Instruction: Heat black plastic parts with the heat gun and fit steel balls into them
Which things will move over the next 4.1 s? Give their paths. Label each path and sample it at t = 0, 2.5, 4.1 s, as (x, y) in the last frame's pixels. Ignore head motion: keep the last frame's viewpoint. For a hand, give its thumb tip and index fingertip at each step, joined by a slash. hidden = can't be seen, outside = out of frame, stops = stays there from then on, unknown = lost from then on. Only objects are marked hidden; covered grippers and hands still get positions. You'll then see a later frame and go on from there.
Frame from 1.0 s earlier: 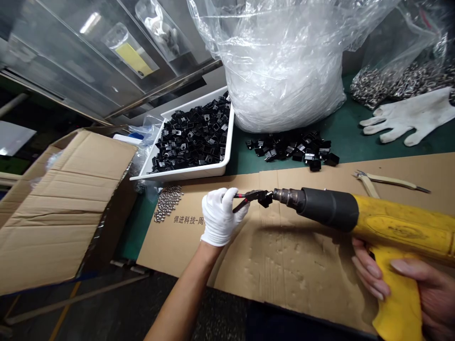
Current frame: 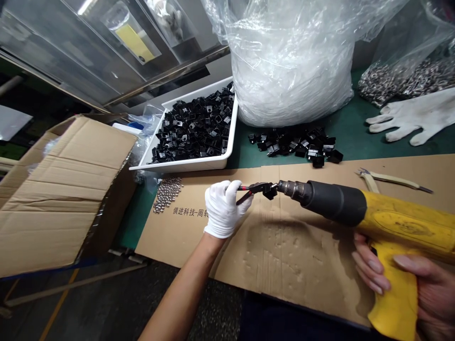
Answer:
yellow heat gun: (384, 221) (361, 225) (357, 227)
red and black pliers: (250, 190) (248, 228) (249, 226)
black plastic part: (270, 191) (259, 205) (264, 205)
small steel ball stud: (274, 186) (265, 206) (269, 203)
left hand: (249, 192)/(240, 183) (245, 217)/(251, 247) (249, 217)/(256, 245)
right hand: (400, 256)/(363, 240) (393, 263)/(359, 252) (396, 258)/(360, 250)

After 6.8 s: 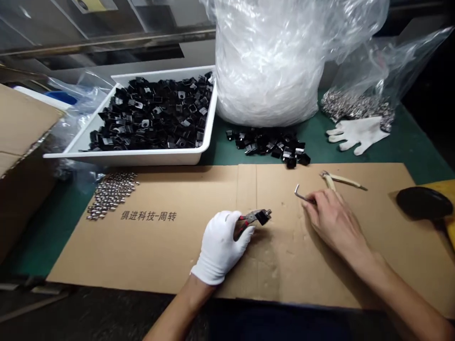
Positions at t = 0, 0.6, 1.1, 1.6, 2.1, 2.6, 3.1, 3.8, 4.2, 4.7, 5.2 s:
red and black pliers: (245, 221) (245, 230) (243, 234) (238, 244) (242, 247) (244, 247) (243, 246) (184, 250) (166, 246) (170, 235) (152, 248)
black plastic part: (262, 217) (263, 232) (259, 239) (253, 242) (253, 235) (252, 228) (251, 226) (189, 227) (170, 225) (156, 212) (135, 232)
metal hex key: (304, 198) (292, 223) (287, 234) (283, 239) (281, 239) (276, 230) (271, 225) (206, 218) (209, 199) (246, 199) (211, 203)
small steel ball stud: (269, 212) (269, 227) (266, 234) (261, 237) (260, 231) (258, 221) (256, 218) (183, 217) (184, 199) (226, 195) (190, 206)
left hand: (249, 226)/(243, 220) (246, 232)/(243, 226) (246, 237)/(243, 230) (246, 244)/(242, 243) (248, 245)/(251, 238) (249, 240)/(253, 231) (249, 240)/(253, 232) (189, 245)/(199, 247) (169, 242)/(185, 245) (162, 230)/(182, 232) (143, 247)/(167, 242)
right hand: (305, 204)/(305, 202) (303, 233)/(290, 220) (299, 241)/(283, 229) (297, 248)/(280, 233) (294, 248)/(278, 234) (281, 240)/(273, 227) (278, 229)/(268, 225) (196, 223)/(199, 223) (195, 202)/(196, 205) (236, 199)/(236, 201) (200, 202)/(199, 209)

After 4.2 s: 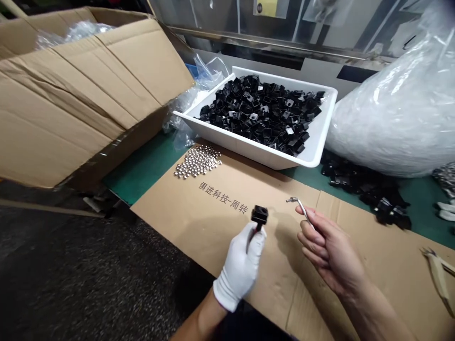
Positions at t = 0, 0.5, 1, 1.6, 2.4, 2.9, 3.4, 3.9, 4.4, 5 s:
red and black pliers: (252, 234) (256, 225) (241, 229) (225, 235) (228, 230) (224, 149) (252, 141) (319, 169) (319, 166) (320, 163)
black plastic part: (259, 215) (251, 197) (232, 206) (220, 214) (224, 208) (229, 132) hidden hidden hidden hidden
metal hex key: (304, 210) (344, 231) (288, 214) (217, 171) (223, 171) (306, 218) (343, 243) (337, 243) (333, 242) (327, 241)
small steel ball stud: (289, 200) (323, 215) (272, 205) hidden hidden hidden hidden hidden hidden hidden
left hand: (262, 233)/(266, 242) (256, 217)/(263, 226) (241, 225)/(249, 229) (232, 232)/(237, 225) (234, 230)/(238, 226) (225, 159)/(225, 150) (250, 164)/(243, 153) (319, 181)/(309, 171) (317, 167)/(308, 158) (317, 173)/(308, 167)
right hand: (309, 211)/(299, 212) (340, 227)/(331, 227) (285, 207)/(279, 212) (216, 175)/(219, 170) (222, 178)/(226, 172) (308, 227)/(299, 220) (340, 250)/(322, 243) (322, 250)/(318, 246) (319, 251)/(316, 247) (315, 252)/(314, 250)

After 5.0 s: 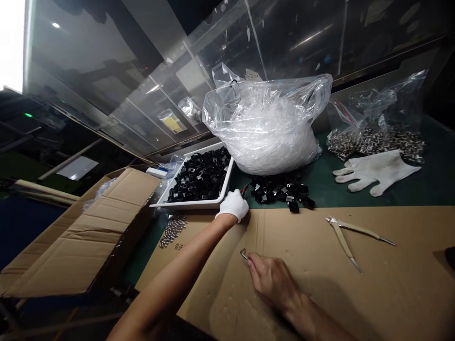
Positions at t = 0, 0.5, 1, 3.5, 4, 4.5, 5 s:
yellow heat gun: hidden hidden hidden (358, 263) (346, 260) stops
red and black pliers: (244, 191) (245, 192) (245, 193) (246, 249) (247, 248) stops
metal hex key: (245, 256) (245, 257) (245, 257) (276, 219) stops
left hand: (242, 201)/(240, 198) (242, 203)/(238, 198) (243, 202)/(239, 197) (238, 238)/(257, 261) stops
right hand: (245, 270)/(249, 267) (246, 271)/(250, 268) (246, 271)/(250, 270) (376, 323)/(340, 291) (356, 307)/(331, 285) (352, 304)/(328, 285) (352, 304)/(330, 284)

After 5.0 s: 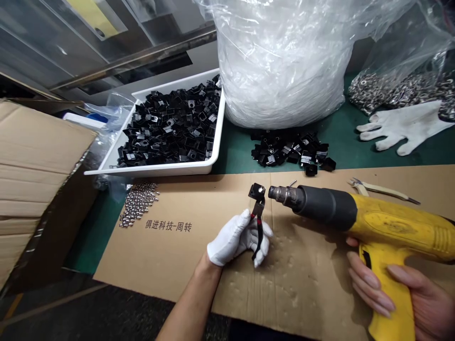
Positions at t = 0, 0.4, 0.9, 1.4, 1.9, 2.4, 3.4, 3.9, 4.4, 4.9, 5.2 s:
red and black pliers: (257, 218) (253, 218) (253, 219) (254, 218) (254, 219) (254, 219) (255, 218) (255, 218) (251, 215) (251, 211) (251, 211)
black plastic part: (257, 192) (254, 192) (255, 193) (256, 193) (256, 193) (257, 194) (257, 193) (257, 193) (246, 192) (252, 193) (252, 193)
left hand: (248, 209)/(271, 235) (245, 210)/(266, 234) (247, 211)/(267, 234) (247, 211)/(269, 233) (247, 210)/(270, 233) (247, 210)/(266, 234) (249, 211)/(268, 235) (248, 211)/(268, 234) (245, 213)/(260, 220) (251, 214)/(260, 213) (251, 213)/(260, 213)
right hand: (386, 265)/(355, 247) (386, 265)/(355, 248) (385, 264)/(353, 246) (384, 264)/(353, 245) (385, 264)/(352, 245) (386, 266)/(354, 247) (385, 265)/(354, 248) (388, 265)/(355, 247) (398, 270)/(358, 249) stops

